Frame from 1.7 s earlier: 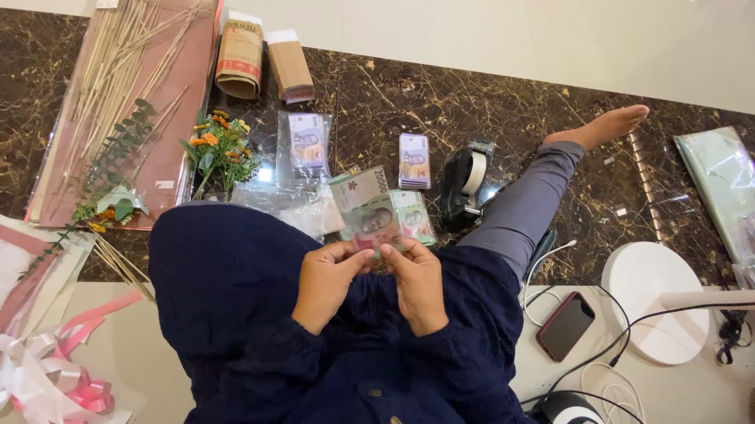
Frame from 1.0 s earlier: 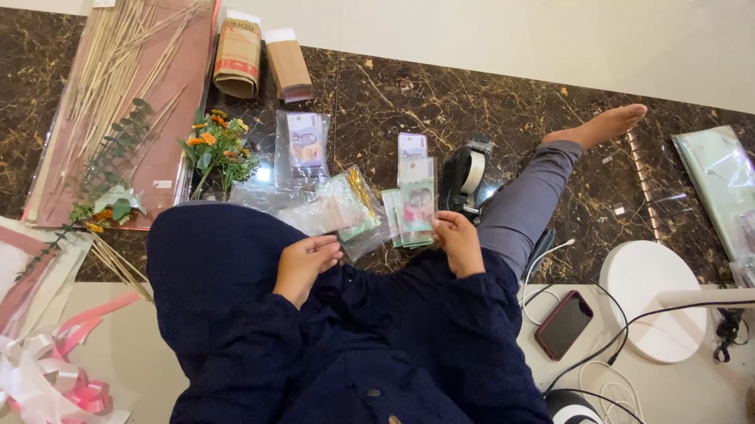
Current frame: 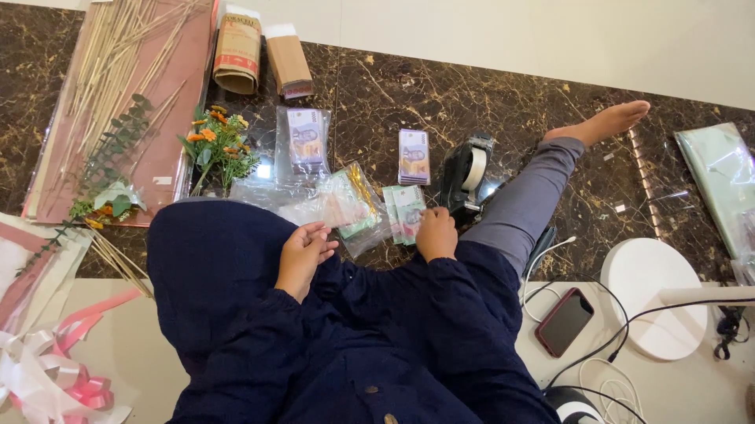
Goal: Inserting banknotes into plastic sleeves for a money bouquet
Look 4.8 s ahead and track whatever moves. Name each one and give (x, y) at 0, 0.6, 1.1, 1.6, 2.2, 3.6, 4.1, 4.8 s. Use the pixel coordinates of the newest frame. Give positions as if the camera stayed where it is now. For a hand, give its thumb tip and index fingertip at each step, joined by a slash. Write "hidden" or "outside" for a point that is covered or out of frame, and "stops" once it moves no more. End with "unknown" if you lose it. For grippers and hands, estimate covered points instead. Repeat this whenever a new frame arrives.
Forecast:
green banknote in clear sleeve: (408, 212) (382, 209) stops
green 20000 banknote: hidden hidden hidden (344, 210) (359, 227) (373, 244) (375, 248) (376, 260)
left hand: (323, 236)/(323, 225) (325, 236)/(325, 225) (328, 239)/(329, 228) (329, 240)/(331, 229) (328, 239)/(330, 227) (331, 245)/(333, 230) (312, 246)/(319, 234) (335, 255)/(347, 240)
right hand: (421, 227)/(422, 218) (384, 246)/(385, 232) (369, 226)/(374, 226) (372, 228)/(371, 232) (380, 242)/(381, 243) (424, 251)/(428, 239) (433, 251)/(436, 241) (421, 255)/(422, 243)

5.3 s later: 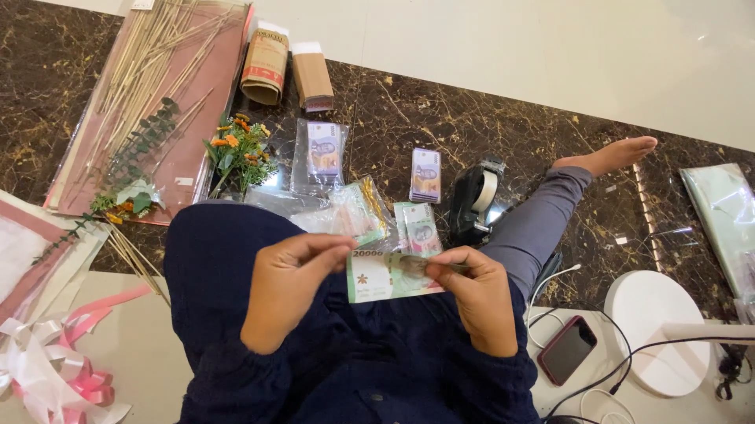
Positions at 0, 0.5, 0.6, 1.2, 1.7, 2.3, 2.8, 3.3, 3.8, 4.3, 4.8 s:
green 20000 banknote: (399, 273) (398, 283) (398, 283) (394, 272) (408, 249) (400, 239) (396, 237) (414, 215) (369, 255) (395, 271) (390, 278)
left hand: (344, 254)/(348, 241) (365, 280)/(375, 264) (361, 279)/(372, 264) (358, 272)/(366, 259) (371, 266)/(375, 265) (359, 261)/(366, 260) (339, 252)/(337, 250) (332, 243)/(332, 235) (372, 276)/(369, 274) (375, 291)/(379, 282) (370, 280)/(369, 276)
right hand: (436, 276)/(435, 261) (442, 268)/(442, 256) (446, 264)/(443, 252) (436, 269)/(437, 261) (425, 261)/(435, 234) (441, 250)/(439, 240) (437, 248)/(440, 246) (439, 250)/(445, 246) (392, 277)/(393, 269) (393, 283)/(392, 266) (425, 259)/(425, 249)

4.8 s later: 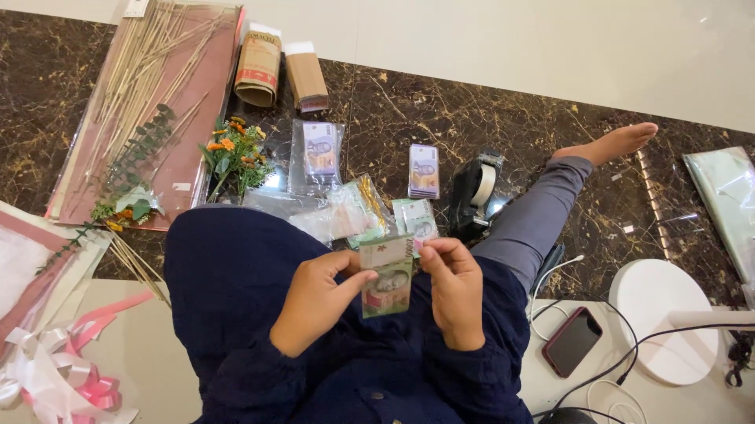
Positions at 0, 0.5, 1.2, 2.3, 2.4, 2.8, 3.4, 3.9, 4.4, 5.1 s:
green 20000 banknote: (386, 277) (393, 296) (384, 290) (380, 279) (378, 265) (328, 257) (321, 256) (327, 263) (329, 268) (366, 276)
clear plastic sleeve: hidden hidden hidden hidden hidden hidden (340, 213) (340, 222) (350, 230) (366, 237)
left hand: (368, 280)/(367, 275) (381, 278)/(380, 267) (376, 276)/(377, 267) (379, 267)/(378, 272) (372, 258)/(371, 263) (324, 232)/(336, 228) (308, 233)/(306, 223) (319, 241)/(300, 211) (326, 244)/(330, 229) (368, 253)/(382, 250)
right hand: (423, 257)/(423, 247) (395, 274)/(392, 272) (400, 268)/(387, 264) (416, 253)/(415, 242) (385, 276)/(389, 264) (348, 283)/(354, 286) (352, 218)/(368, 204) (350, 231)/(362, 220) (383, 227)/(386, 222) (392, 256)/(405, 234)

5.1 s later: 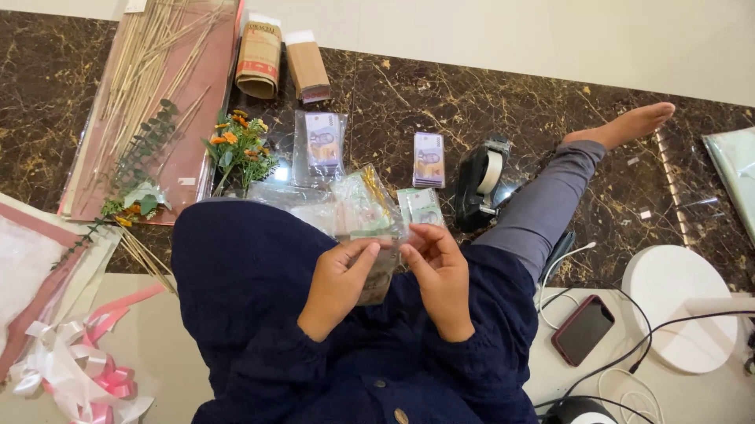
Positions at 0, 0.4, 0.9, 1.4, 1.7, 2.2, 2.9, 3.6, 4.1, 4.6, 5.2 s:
green 20000 banknote: (375, 269) (379, 275) (379, 275) (371, 264) (369, 247) (369, 245) (374, 239) (381, 264) (410, 235) (397, 239) (389, 240)
clear plastic sleeve: (375, 228) (378, 230) (380, 234) (379, 246) (393, 206) (348, 250) (341, 251) (343, 238) (335, 238) (341, 244) (367, 237)
left hand: (377, 245)/(392, 242) (384, 250)/(389, 252) (379, 246)/(389, 250) (373, 244)/(382, 231) (388, 256)/(384, 233) (385, 254)/(389, 245) (374, 245)/(383, 237) (365, 240)/(382, 229) (363, 242)/(378, 232) (378, 250)/(392, 234) (355, 233)/(355, 249)
right hand: (402, 247)/(415, 225) (404, 248)/(414, 235) (400, 253)/(404, 246) (396, 267)/(393, 258) (406, 249)/(406, 240) (391, 257)/(402, 253) (409, 243)/(415, 225) (395, 253)/(406, 227) (417, 244)/(413, 230) (376, 265)/(394, 227) (394, 245)/(398, 238)

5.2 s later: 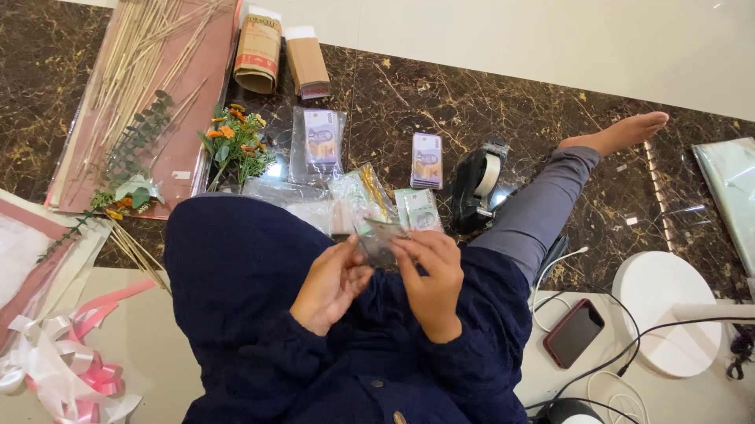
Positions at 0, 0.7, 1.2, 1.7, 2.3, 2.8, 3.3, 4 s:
green 20000 banknote: (386, 241) (384, 243) (413, 257) (402, 268) (402, 269) (399, 285) (404, 293) (396, 256)
clear plastic sleeve: (363, 238) (355, 238) (365, 246) (361, 234) (362, 232) (367, 232) (363, 229) (333, 217)
left hand: (351, 234)/(350, 249) (350, 245)/(331, 205) (365, 251)/(344, 205) (367, 247)/(363, 221) (375, 255)/(353, 210) (382, 260)/(363, 214) (383, 260)/(362, 212) (361, 244)/(335, 206)
right hand: (391, 246)/(396, 240) (376, 263)/(384, 252) (417, 247)/(432, 224) (411, 256)/(413, 244) (411, 260)/(412, 247) (401, 267)/(402, 254) (401, 272)/(400, 262) (411, 276)/(415, 250)

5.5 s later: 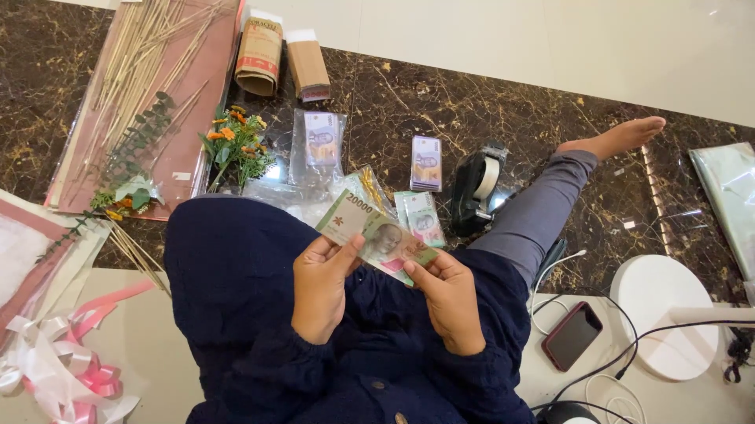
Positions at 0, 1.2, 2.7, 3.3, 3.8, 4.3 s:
green 20000 banknote: (377, 238) (360, 230) (371, 234) (380, 244) (380, 245) (388, 247)
clear plastic sleeve: (324, 203) (309, 195) (336, 213) (342, 227) (345, 231) (356, 236)
left hand: (357, 244)/(357, 231) (367, 239)/(359, 225) (381, 257)/(379, 245) (376, 252)/(375, 239) stops
right hand: (409, 267)/(408, 261) (407, 254)/(417, 242) (400, 254)/(418, 226) (401, 257)/(415, 257) (398, 258)/(415, 258) (398, 264)/(407, 260)

